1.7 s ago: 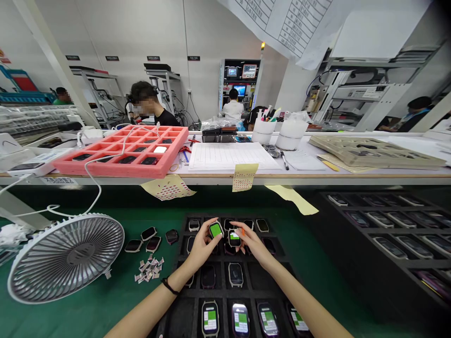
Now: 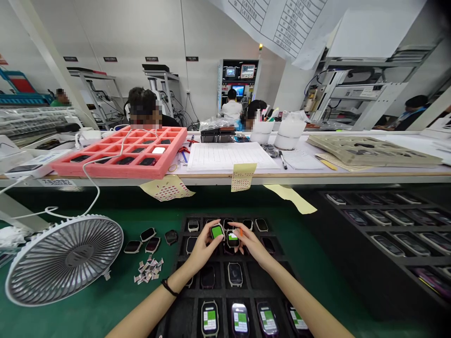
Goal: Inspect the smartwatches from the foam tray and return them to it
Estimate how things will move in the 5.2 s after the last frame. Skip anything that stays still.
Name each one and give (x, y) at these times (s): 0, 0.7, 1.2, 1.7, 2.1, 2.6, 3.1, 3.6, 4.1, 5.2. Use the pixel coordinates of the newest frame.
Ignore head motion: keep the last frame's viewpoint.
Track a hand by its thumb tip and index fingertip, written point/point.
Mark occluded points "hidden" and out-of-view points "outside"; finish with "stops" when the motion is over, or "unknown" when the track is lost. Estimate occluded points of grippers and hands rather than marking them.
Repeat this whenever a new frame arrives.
silver smartwatch: (217, 232) (217, 233) (215, 232) (215, 232) (225, 244) (222, 244) (222, 247) (223, 249) (219, 242) (218, 241)
silver smartwatch: (233, 238) (233, 238) (233, 238) (233, 238) (233, 242) (229, 242) (229, 245) (229, 247) (226, 240) (224, 239)
orange stick tool: (241, 233) (241, 234) (241, 233) (241, 233) (238, 236) (237, 243) (237, 246) (236, 247) (255, 239) (255, 240)
left hand: (222, 237)/(220, 222) (218, 232)/(219, 223) (218, 233)/(218, 223) (219, 233)/(219, 222) (224, 250)/(231, 233) (228, 250)/(229, 232) (232, 255)/(232, 235) (234, 258)/(233, 237) (229, 250)/(227, 229) (227, 249)/(224, 230)
right hand: (233, 230)/(227, 225) (233, 230)/(227, 225) (233, 231)/(228, 225) (233, 230)/(228, 224) (231, 234)/(224, 227) (229, 245)/(221, 236) (226, 250)/(221, 239) (225, 248)/(219, 236) (253, 229)/(239, 240) (251, 233)/(237, 244)

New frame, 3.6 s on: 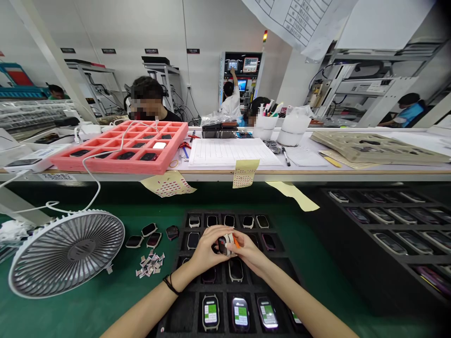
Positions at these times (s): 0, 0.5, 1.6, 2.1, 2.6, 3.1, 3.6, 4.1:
silver smartwatch: (224, 245) (221, 237) (219, 237) (221, 238) (220, 237) (222, 238) (222, 238) (224, 241)
silver smartwatch: (230, 243) (227, 235) (226, 235) (227, 236) (227, 235) (228, 236) (228, 236) (231, 239)
orange stick tool: (237, 243) (257, 235) (257, 236) (256, 237) (254, 238) (258, 236) (258, 238) (260, 235)
left hand: (235, 254)/(234, 233) (230, 246)/(228, 225) (228, 245)/(225, 226) (229, 245)/(227, 226) (228, 244)/(226, 226) (230, 245)/(228, 226) (229, 245)/(227, 225) (233, 248)/(230, 229)
right hand: (226, 243)/(221, 232) (255, 225)/(241, 237) (253, 230)/(239, 240) (252, 228)/(238, 239) (249, 230)/(236, 241) (255, 229)/(242, 239) (254, 230)/(241, 240) (252, 229)/(242, 235)

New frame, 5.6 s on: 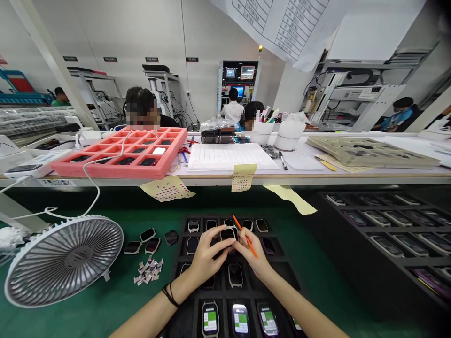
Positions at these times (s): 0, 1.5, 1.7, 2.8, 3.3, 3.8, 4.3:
silver smartwatch: (228, 235) (241, 257) (262, 279) (257, 277) stops
silver smartwatch: (235, 236) (264, 252) (277, 276) stops
silver smartwatch: (210, 318) (210, 318) (210, 318) (214, 328) (214, 325) (222, 245) (221, 235)
purple smartwatch: (240, 319) (240, 319) (240, 319) (235, 326) (234, 325) (237, 230) (236, 232)
orange stick tool: (245, 237) (281, 253) (297, 280) (249, 308) (245, 309) (253, 227) (249, 225)
left hand: (225, 247)/(234, 240) (240, 265)/(246, 253) (266, 295)/(268, 279) (213, 311)/(219, 318) (213, 308)/(219, 312) (220, 235)/(224, 233) (226, 232)/(225, 225)
right hand: (233, 240)/(246, 245) (268, 250)/(279, 266) (282, 274)/(294, 293) (234, 305)/(239, 318) (231, 309)/(243, 325) (239, 228)/(251, 230) (239, 223)/(247, 230)

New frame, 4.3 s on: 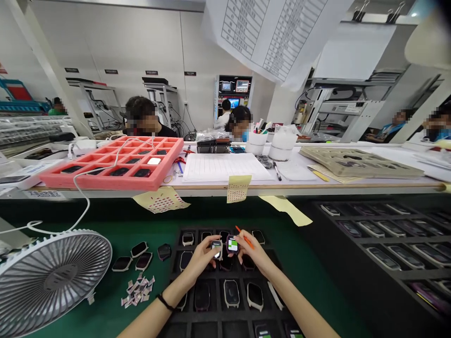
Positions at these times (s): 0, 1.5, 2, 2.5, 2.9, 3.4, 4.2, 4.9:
right hand: (235, 236)/(243, 244) (233, 245)/(244, 247) (234, 245)/(244, 248) (235, 243)/(244, 247) (232, 248)/(244, 247) (232, 250)/(243, 247) (232, 250)/(243, 247) (232, 245)/(244, 246)

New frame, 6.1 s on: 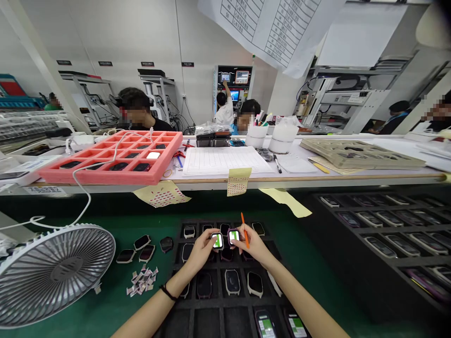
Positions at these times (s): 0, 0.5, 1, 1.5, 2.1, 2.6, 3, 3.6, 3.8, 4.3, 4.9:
right hand: (231, 243)/(244, 237) (236, 231)/(245, 236) (235, 233)/(246, 236) (237, 230)/(246, 236) (236, 231)/(245, 237) (232, 238)/(245, 237) (235, 233)/(246, 237) (231, 238)/(244, 237) (231, 240)/(244, 237) (234, 232)/(245, 236) (234, 233)/(245, 236)

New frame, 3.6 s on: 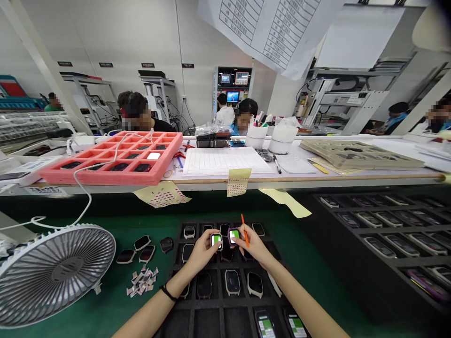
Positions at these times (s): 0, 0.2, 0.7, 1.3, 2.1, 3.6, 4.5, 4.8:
purple smartwatch: (234, 237) (234, 237) (237, 240) (235, 237) (235, 236) (231, 235) (231, 241) (229, 244)
orange stick tool: (245, 231) (245, 231) (247, 231) (246, 231) (245, 230) (244, 233) (240, 237) (238, 239)
left hand: (222, 242)/(220, 234) (222, 244)/(220, 234) (222, 239)/(222, 238) (217, 236)/(220, 233) (221, 242)/(220, 228) (223, 243)/(219, 229) (225, 253)/(228, 232) (218, 253)/(228, 236)
right hand: (231, 238)/(244, 237) (231, 241)/(244, 238) (234, 233)/(245, 237) (234, 233)/(245, 237) (231, 241)/(245, 237) (233, 238)/(243, 238) (228, 242)/(238, 245) (224, 248)/(236, 247)

